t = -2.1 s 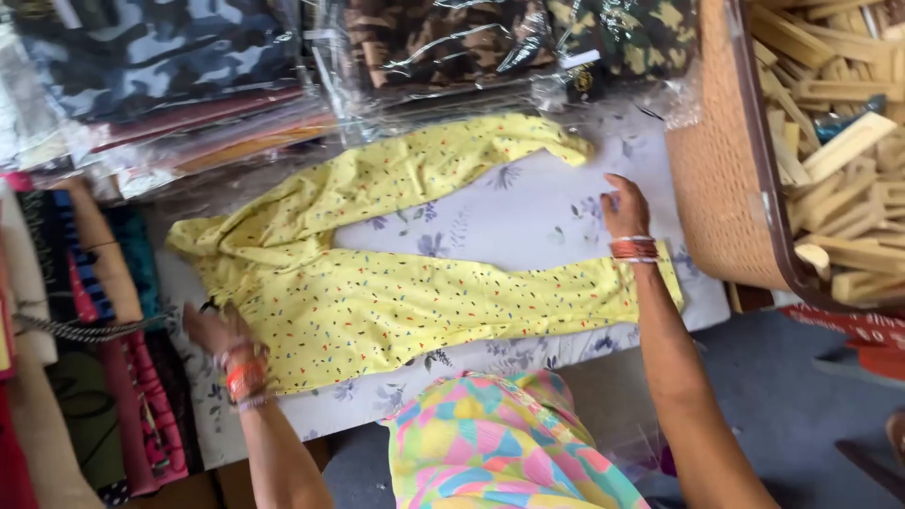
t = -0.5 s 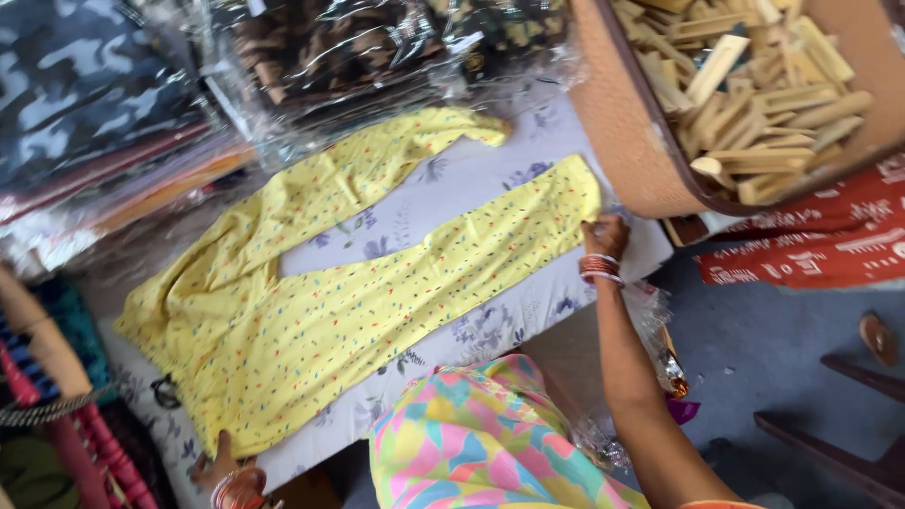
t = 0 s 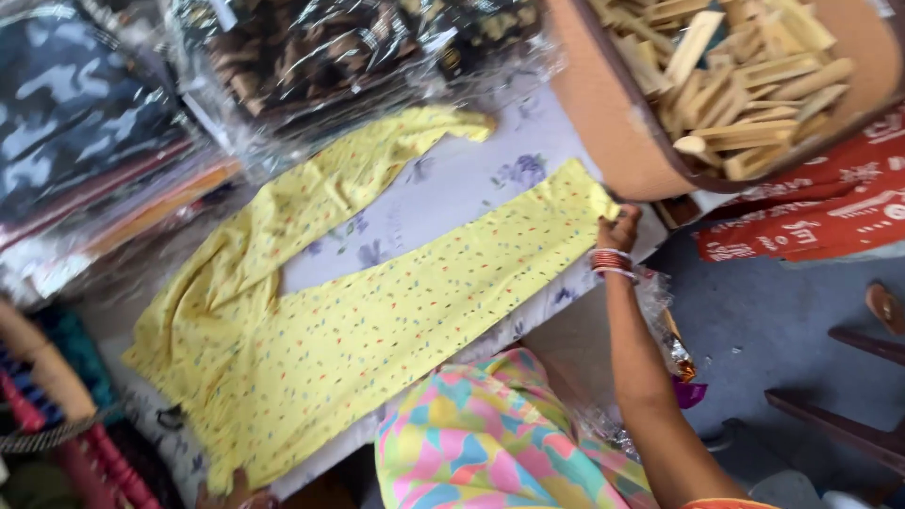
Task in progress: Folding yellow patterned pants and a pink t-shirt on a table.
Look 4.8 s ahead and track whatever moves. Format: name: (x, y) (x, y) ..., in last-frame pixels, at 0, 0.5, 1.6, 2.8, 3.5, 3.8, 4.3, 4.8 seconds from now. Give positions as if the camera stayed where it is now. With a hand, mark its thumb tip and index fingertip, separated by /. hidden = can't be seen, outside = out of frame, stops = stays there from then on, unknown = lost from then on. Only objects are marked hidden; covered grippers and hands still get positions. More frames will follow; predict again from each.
yellow patterned pants: (353, 332) (347, 348) (345, 312) stops
right hand: (603, 217)/(623, 205) (588, 227)/(615, 209) (536, 210)/(547, 179) (526, 204)/(545, 174) (511, 246)/(521, 220) (449, 318)/(443, 273) (530, 231)/(559, 203) (496, 226)/(508, 186)

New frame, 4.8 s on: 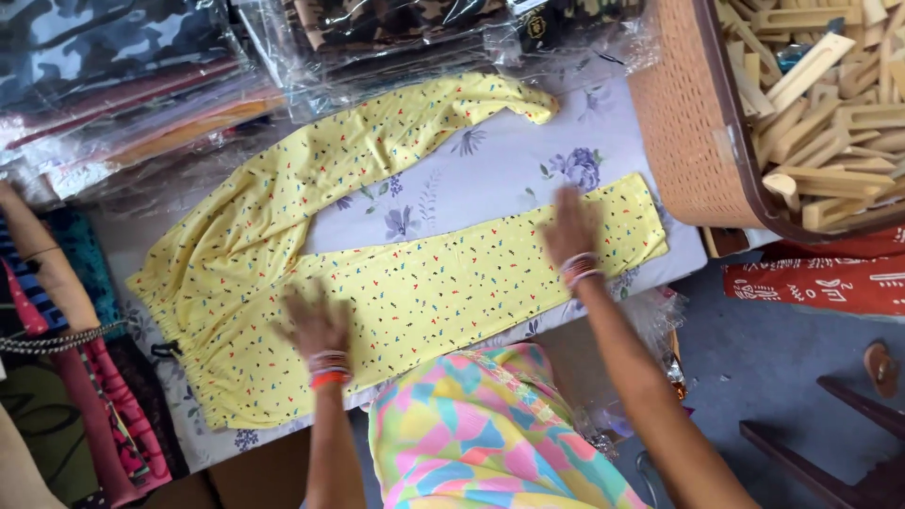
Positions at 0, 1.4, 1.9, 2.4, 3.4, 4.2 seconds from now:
yellow patterned pants: (382, 294) (382, 294) (382, 294) (382, 294) (382, 294) (403, 280)
left hand: (344, 302)/(315, 278) (332, 265)/(305, 243) (326, 344)/(304, 338) (235, 378)/(199, 372) (205, 248)/(168, 223) (218, 249)/(203, 233)
right hand: (539, 226)/(563, 187) (527, 194)/(548, 157) (513, 275)/(525, 232) (610, 220)/(643, 192) (534, 91)/(544, 59) (534, 99)/(535, 78)

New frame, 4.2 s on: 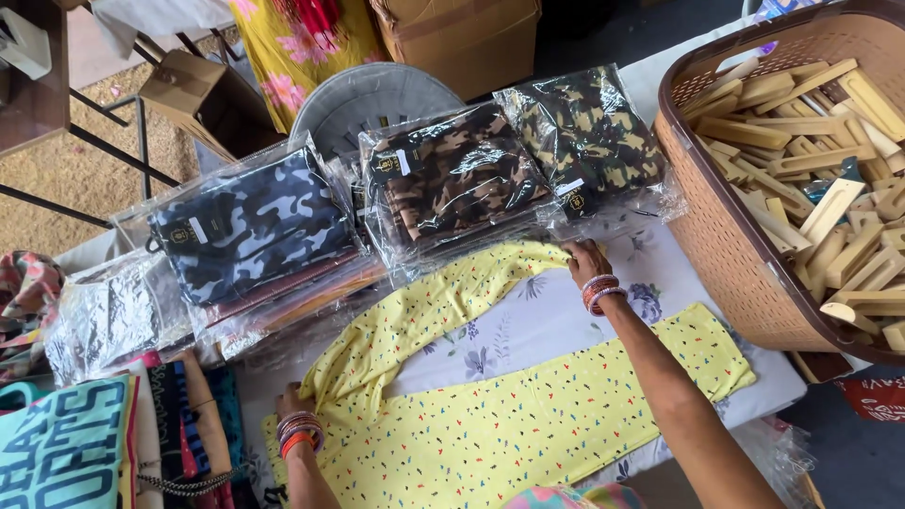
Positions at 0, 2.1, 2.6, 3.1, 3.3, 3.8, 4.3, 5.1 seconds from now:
yellow patterned pants: (467, 421) (486, 430) (480, 430) (482, 433) (487, 428) (489, 427) (490, 422) (489, 414)
right hand: (570, 259)/(569, 244) (713, 365)/(723, 353) (712, 367)/(720, 360) (713, 377)/(719, 369) (710, 368)/(717, 353) (656, 331)/(663, 315) (676, 333)/(677, 325) (680, 347)/(697, 333)

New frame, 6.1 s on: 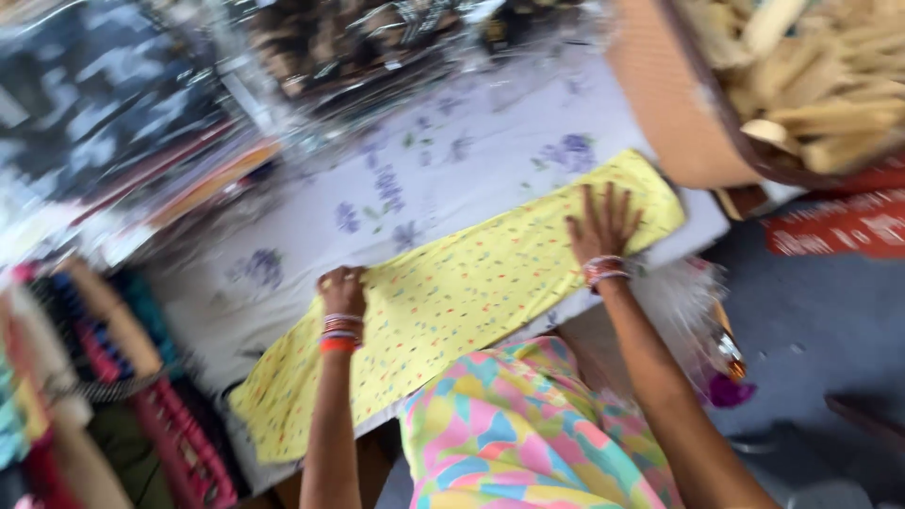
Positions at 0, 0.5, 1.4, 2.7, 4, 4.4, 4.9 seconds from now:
left hand: (361, 281)/(366, 268) (357, 300)/(364, 275) (327, 285)/(319, 276) (453, 331)/(449, 298) (297, 360)/(283, 353) (281, 340)/(272, 345) (349, 323)/(310, 319)
right hand: (567, 217)/(586, 183) (572, 212)/(591, 177) (576, 218)/(597, 185) (574, 231)/(596, 197) (614, 208)/(647, 174) (615, 210)/(649, 177) (609, 205)/(641, 172)

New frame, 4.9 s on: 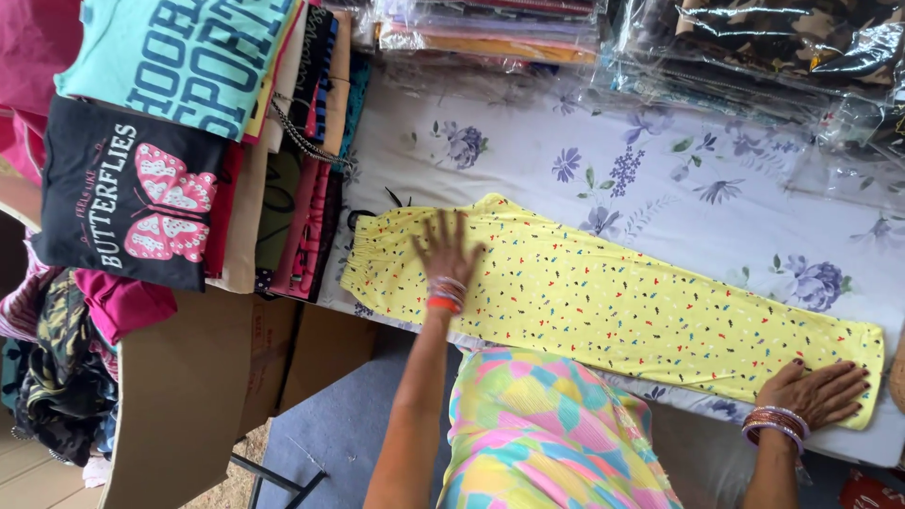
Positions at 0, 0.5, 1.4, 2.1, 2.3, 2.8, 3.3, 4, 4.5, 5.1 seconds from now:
left hand: (482, 243)/(455, 211) (435, 214)/(412, 188) (453, 257)/(434, 228) (571, 292)/(581, 258) (534, 242)/(538, 211) (496, 201)/(485, 172) (397, 285)/(358, 279) (357, 263)/(354, 267) (371, 285)/(369, 262) (317, 251)/(320, 245)
right hand: (798, 363)/(859, 365) (797, 365)/(858, 369) (765, 362)/(836, 364) (582, 308)/(607, 274) (682, 312)/(724, 285) (807, 339)/(858, 320) (803, 397)/(870, 429) (806, 404)/(826, 421) (838, 419)/(876, 434) (881, 420)/(895, 415)

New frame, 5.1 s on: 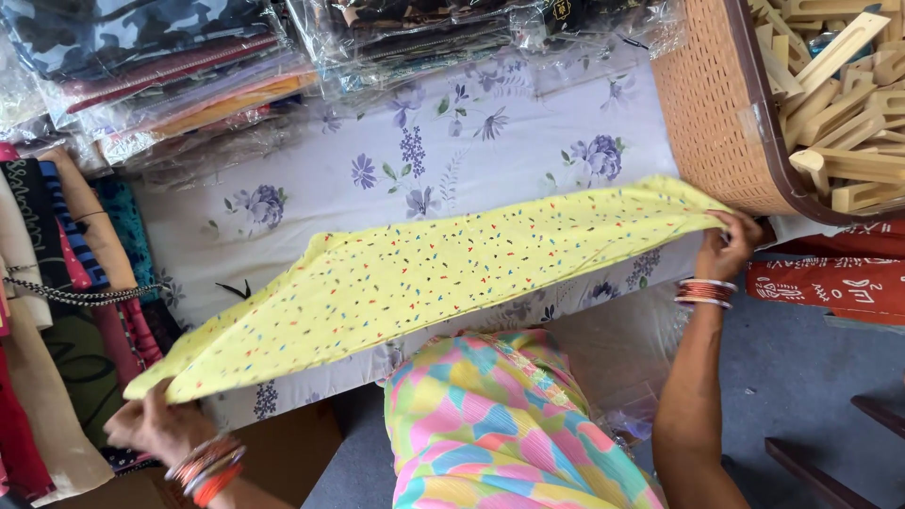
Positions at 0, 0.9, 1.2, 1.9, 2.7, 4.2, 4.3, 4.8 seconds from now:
yellow patterned pants: (438, 271) (444, 249) (451, 240) (443, 246) (431, 256) (434, 241) stops
left hand: (175, 391)/(172, 384) (219, 271)/(201, 259) (227, 335)/(210, 342) (249, 319)/(230, 324) (355, 346)/(341, 339) (422, 297)/(404, 264) (422, 298)/(403, 265) (381, 278)/(355, 250)
right hand: (704, 222)/(709, 213) (678, 169)/(696, 167) (661, 203)/(680, 201) (672, 211)/(684, 198) (663, 218)/(680, 203) (607, 194)/(639, 165) (618, 189)/(651, 158) (598, 203)/(631, 171)

